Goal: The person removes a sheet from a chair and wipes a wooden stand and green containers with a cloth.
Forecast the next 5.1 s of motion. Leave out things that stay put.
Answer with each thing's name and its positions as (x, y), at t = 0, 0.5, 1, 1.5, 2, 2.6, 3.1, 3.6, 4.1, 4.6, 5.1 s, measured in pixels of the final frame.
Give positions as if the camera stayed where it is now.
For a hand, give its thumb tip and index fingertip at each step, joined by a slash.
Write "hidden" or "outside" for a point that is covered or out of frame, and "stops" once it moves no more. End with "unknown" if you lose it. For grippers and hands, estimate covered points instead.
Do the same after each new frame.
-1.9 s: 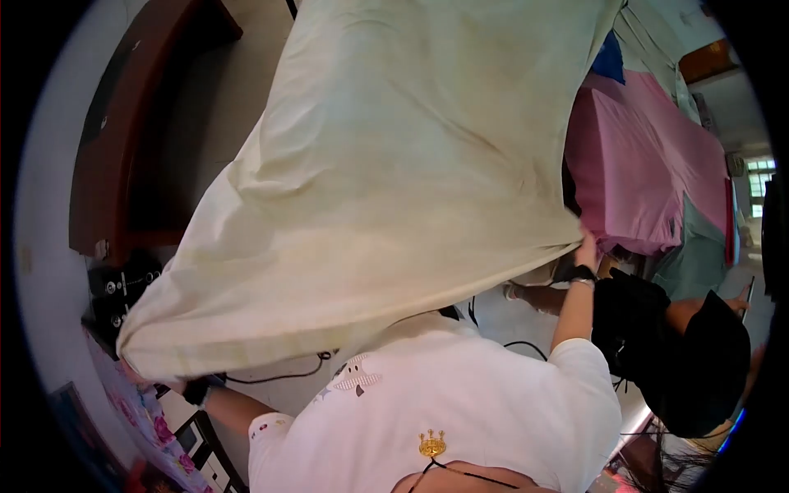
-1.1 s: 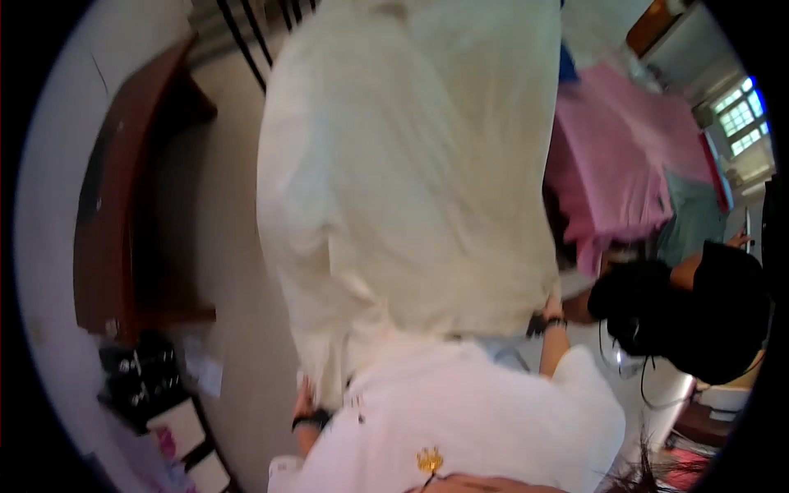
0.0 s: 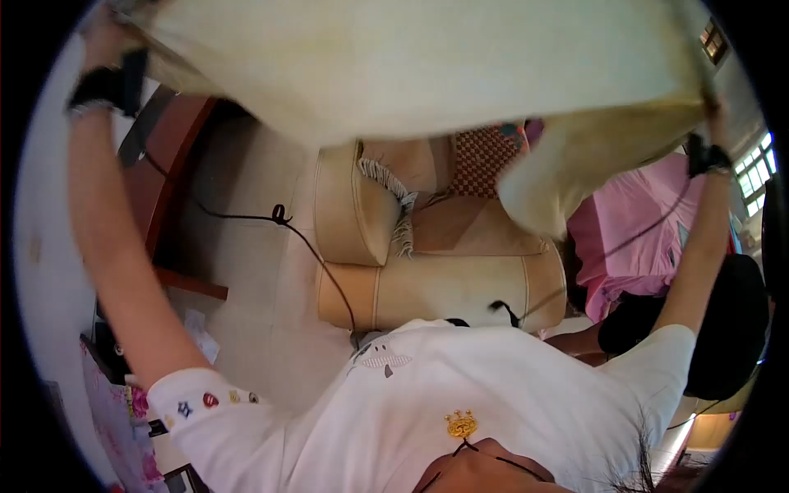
large cream sheet: (419, 62) (262, 56) (246, 69) (447, 180) (449, 190) (448, 191) (446, 196) (456, 164) (481, 113) (480, 119) (469, 135)
left hand: (131, 40)/(129, 25) (208, 244)/(210, 238) (180, 167)/(179, 154) (228, 297)/(230, 289) (226, 297)/(236, 290) (245, 324)/(237, 329) (250, 321)/(243, 325) (301, 358)/(294, 358) (276, 132)/(271, 116) (265, 259)/(258, 256) (253, 261)/(253, 261)
right hand: (700, 101)/(687, 99) (671, 180)/(664, 184) (641, 176)/(634, 178) (611, 263)/(605, 262) (591, 281)/(595, 272) (626, 272)/(618, 270) (579, 343)/(584, 336) (553, 337)/(561, 343) (636, 175)/(638, 166) (615, 262)/(615, 265) (621, 247)/(617, 248)

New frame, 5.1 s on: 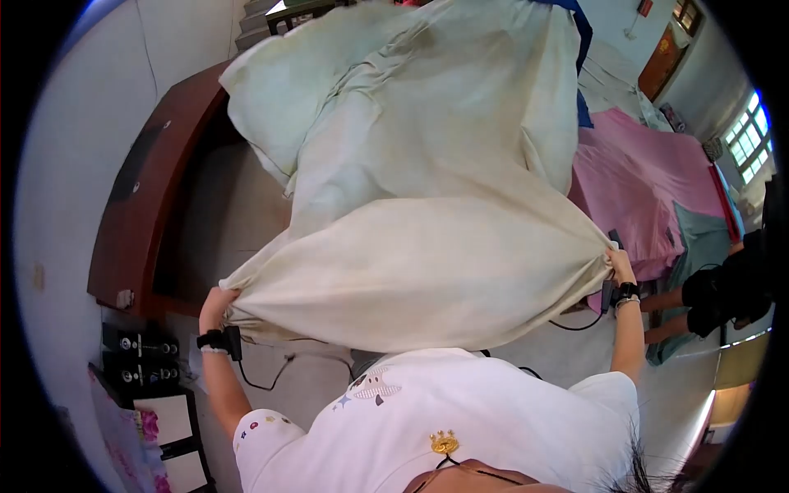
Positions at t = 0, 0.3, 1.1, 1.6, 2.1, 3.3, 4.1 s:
large cream sheet: (432, 154) (439, 168) (435, 168) (438, 173) (280, 71) (459, 201) (451, 226)
left hand: (237, 290)/(238, 291) (251, 306)/(251, 303) (306, 351)/(300, 350) (291, 309)/(284, 304) (167, 139)/(157, 131) (273, 366)/(262, 367) (188, 248)/(181, 240)
right hand: (607, 249)/(604, 250) (599, 276)/(596, 274) (561, 344)/(560, 340) (578, 291)/(579, 284) (658, 227)/(658, 226) (579, 332)/(584, 330) (637, 231)/(635, 227)

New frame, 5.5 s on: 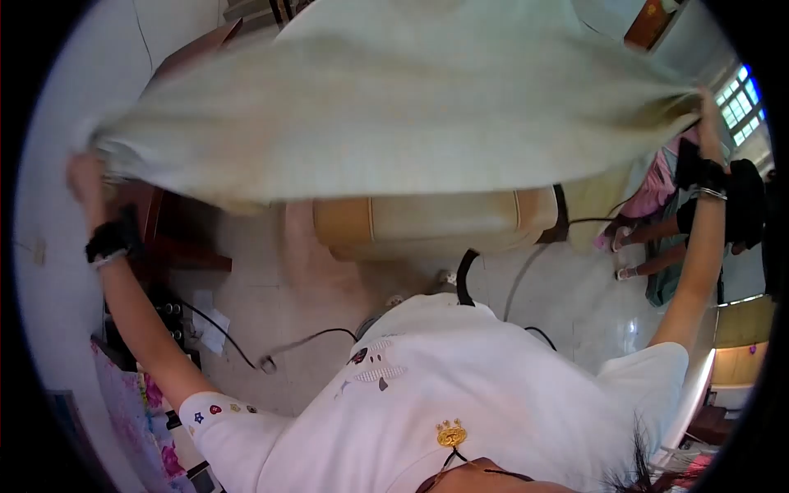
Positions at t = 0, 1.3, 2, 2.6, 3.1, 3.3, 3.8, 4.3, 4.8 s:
large cream sheet: (419, 99) (417, 102) (420, 137) (441, 126) (416, 4) (429, 125) (409, 140) (439, 110) (468, 23)
left hand: (102, 160)/(95, 160) (174, 125)/(177, 127) (251, 296)/(250, 290) (272, 309)/(269, 304) (100, 157)/(102, 154) (232, 229)/(232, 226) (220, 241)/(221, 236) (250, 274)/(251, 271) (241, 21)/(237, 20)
right hand: (699, 90)/(689, 84) (636, 83)/(637, 88) (620, 222)/(619, 226) (604, 236)/(605, 227) (722, 117)/(732, 111) (623, 183)/(626, 181) (617, 190)/(614, 191) (604, 229)/(601, 234) (604, 35)/(600, 34)

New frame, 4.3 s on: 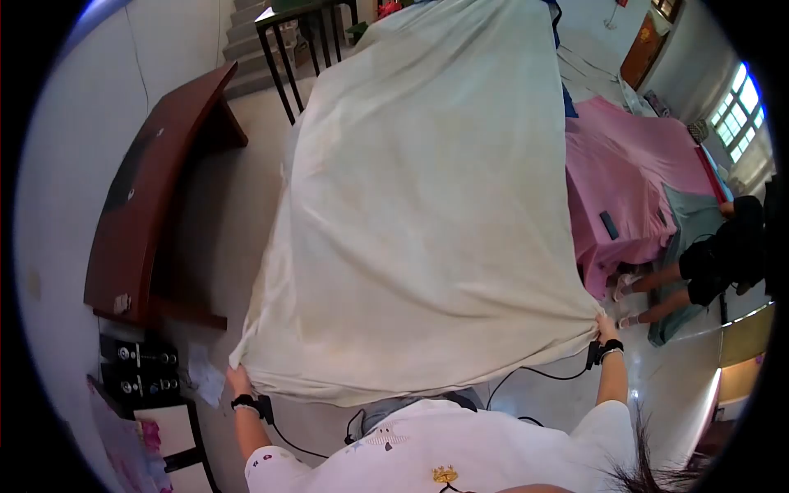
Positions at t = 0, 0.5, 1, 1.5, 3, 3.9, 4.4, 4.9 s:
large cream sheet: (425, 203) (456, 119) (335, 2) (440, 270) (411, 236) (375, 236) (390, 3) (477, 84)
left hand: (238, 362)/(239, 358) (203, 111)/(200, 107) (35, 178)/(41, 166) (174, 310)/(179, 297) (216, 366)/(219, 358) (231, 365)/(232, 362) (316, 393)/(305, 332) (89, 134)/(108, 135)
right hand: (597, 314)/(594, 317) (615, 110)/(611, 107) unknown

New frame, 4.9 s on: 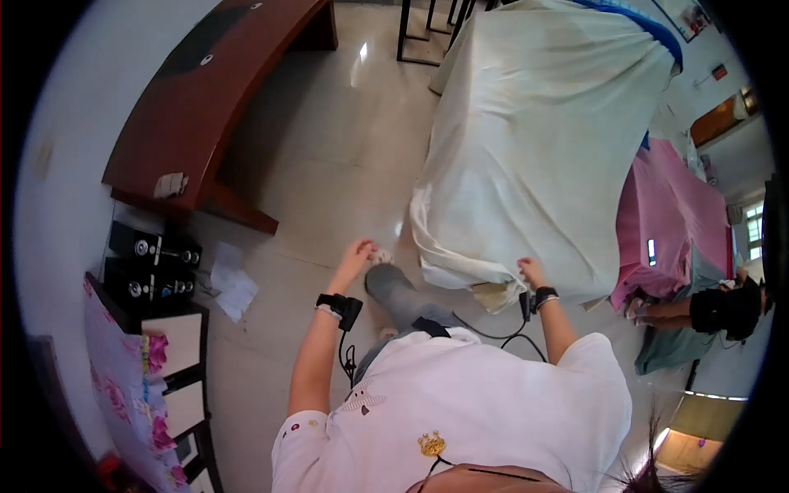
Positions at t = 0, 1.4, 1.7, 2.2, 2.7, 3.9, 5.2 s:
large cream sheet: (536, 148) (536, 148) (536, 148) (536, 148) (547, 133) (559, 96) (555, 143)
left hand: (369, 246)/(373, 242) (387, 45)/(390, 48) (431, 34)/(433, 39) (492, 28)/(500, 28) (496, 13)/(499, 20) outside (504, 6)/(512, 12)
right hand: (517, 262)/(516, 262) (465, 119)/(481, 123) (459, 120)/(471, 125) (485, 35)/(491, 37) (489, 22)/(492, 24) outside (496, 7)/(503, 10)

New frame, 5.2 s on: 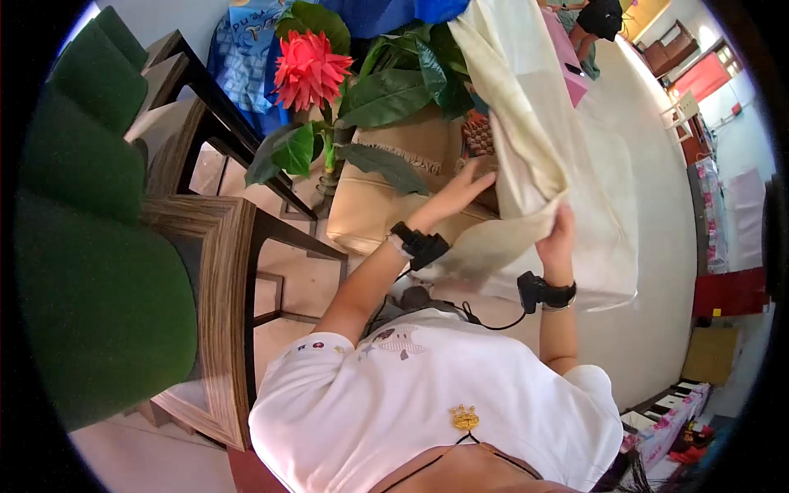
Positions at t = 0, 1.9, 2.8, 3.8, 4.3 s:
large cream sheet: (542, 160) (399, 75) (445, 112) (446, 96) (431, 98)
right hand: (538, 211)/(538, 195) (451, 174)/(443, 148) (503, 205)/(507, 185) (521, 193)/(517, 176) (573, 168)/(575, 147)

